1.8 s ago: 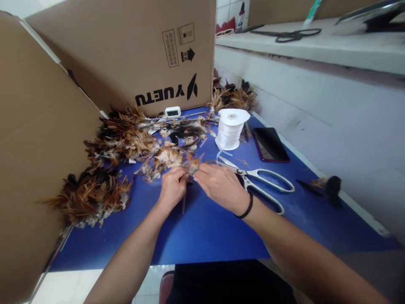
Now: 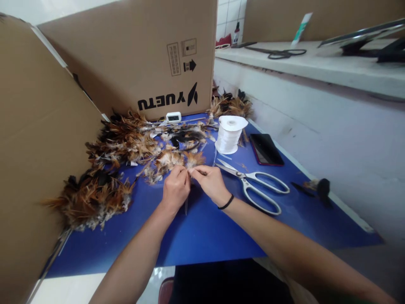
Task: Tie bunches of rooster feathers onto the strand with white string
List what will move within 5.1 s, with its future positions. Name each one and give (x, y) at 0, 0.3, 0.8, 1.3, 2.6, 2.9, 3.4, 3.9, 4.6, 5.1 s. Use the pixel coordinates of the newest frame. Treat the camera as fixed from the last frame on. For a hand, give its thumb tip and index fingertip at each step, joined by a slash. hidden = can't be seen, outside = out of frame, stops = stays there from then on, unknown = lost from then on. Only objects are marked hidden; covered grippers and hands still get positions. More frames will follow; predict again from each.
small bunch of brown feathers: (194, 161) (198, 160) (197, 160) (194, 168) (197, 166) (198, 167) (201, 178) stops
left hand: (188, 173)/(191, 176) (192, 176)/(196, 176) (192, 171)/(193, 173) (190, 171)/(191, 174) (194, 176)/(195, 177) (196, 176)/(196, 177) (201, 176)/(199, 180) (202, 178)/(198, 180) (204, 179)/(194, 177) (204, 180)/(198, 180)
right hand: (191, 170)/(189, 175) (193, 165)/(199, 176) (195, 164)/(202, 173) (192, 168)/(200, 176) (196, 177)/(203, 178) (200, 177)/(203, 179) (208, 176)/(203, 180) (207, 178)/(201, 180) (201, 178)/(201, 181) (208, 176)/(201, 175)

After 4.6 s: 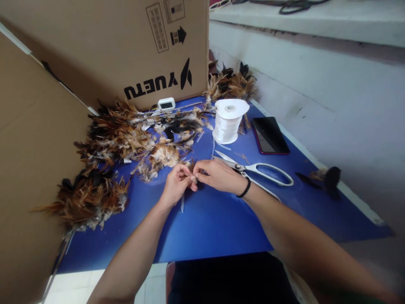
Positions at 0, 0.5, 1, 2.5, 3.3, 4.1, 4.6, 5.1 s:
thin white ribbon string: (213, 152) (212, 149) (213, 148) (200, 154) stops
left hand: (198, 176)/(188, 174) (198, 177)/(193, 177) (201, 180)/(197, 180) (199, 178)/(192, 179) (195, 178)/(188, 180) (194, 178)/(184, 173) (192, 177)/(183, 172) (190, 177)/(183, 173)

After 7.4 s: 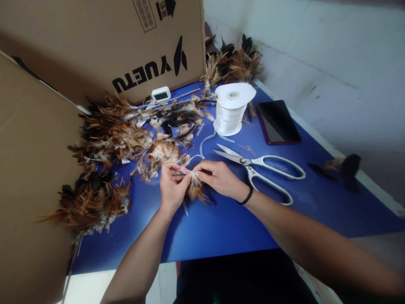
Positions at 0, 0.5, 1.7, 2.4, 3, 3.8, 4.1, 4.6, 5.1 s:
small bunch of brown feathers: (197, 189) (201, 188) (194, 185) (192, 182) (194, 185) (192, 185) (192, 185) (193, 185) (191, 182)
left hand: (192, 173)/(178, 169) (193, 173)/(177, 169) (197, 176)/(194, 171) (191, 173)/(193, 170) (195, 176)/(197, 173) (191, 173)/(193, 172) stops
right hand: (197, 173)/(194, 177) (199, 174)/(199, 177) (194, 173)/(192, 174) (199, 171)/(193, 162) (207, 161)/(202, 165) (195, 183)/(199, 173) (196, 182)/(195, 168) (197, 171)/(194, 172) (191, 175)/(193, 164)

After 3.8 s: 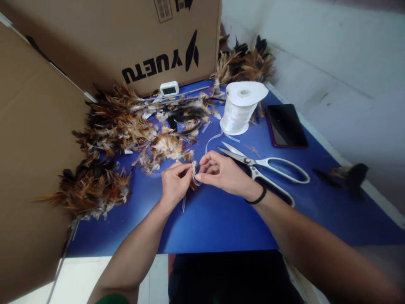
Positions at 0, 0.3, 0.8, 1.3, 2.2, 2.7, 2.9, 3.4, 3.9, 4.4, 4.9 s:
thin white ribbon string: (206, 149) (205, 148) (202, 149) (204, 145) (207, 148) (215, 150) (215, 151) (216, 150) (209, 149) stops
right hand: (198, 177)/(202, 167) (198, 176)/(198, 163) (200, 166)/(197, 166) (194, 168)/(197, 158) (199, 163)/(201, 165) (199, 167)/(202, 169) (198, 168)/(202, 171) (197, 168)/(197, 169) (196, 167)/(197, 164) (199, 164)/(201, 169) (201, 168)/(201, 172)

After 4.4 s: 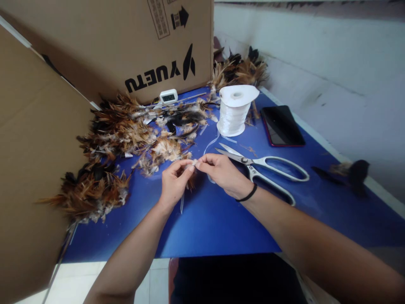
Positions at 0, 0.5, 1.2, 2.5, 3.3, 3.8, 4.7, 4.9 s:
small bunch of brown feathers: (191, 177) (192, 177) (190, 177) (191, 169) stops

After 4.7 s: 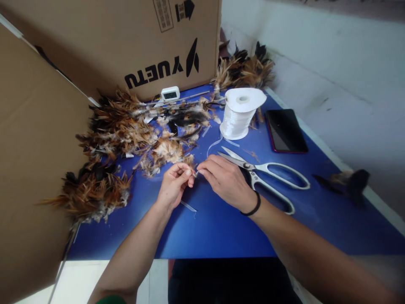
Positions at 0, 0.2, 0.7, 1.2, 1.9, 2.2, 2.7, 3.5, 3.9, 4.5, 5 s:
small bunch of brown feathers: (192, 174) (192, 175) (193, 175) (198, 181) (202, 187) (201, 178) stops
thin white ribbon string: (209, 149) (211, 151) (213, 150) (211, 148) (213, 149) (208, 150) (200, 152) (201, 150) (199, 150) (205, 146) (208, 146)
left hand: (193, 170)/(190, 171) (193, 170)/(189, 170) (192, 170)/(189, 171) (199, 176)/(195, 175) (210, 186)/(203, 187) (201, 179)/(198, 179) (201, 178)/(196, 178) (199, 179)/(192, 176) (197, 177)/(189, 173) stops
right hand: (204, 169)/(199, 174) (205, 170)/(201, 173) (204, 171)/(201, 177) (208, 169)/(204, 174) (200, 177)/(199, 181) (210, 169)/(205, 172) (203, 177)/(205, 183) (202, 177)/(203, 184) (201, 177)/(197, 178) (201, 177)/(200, 181) (204, 172)/(198, 171)

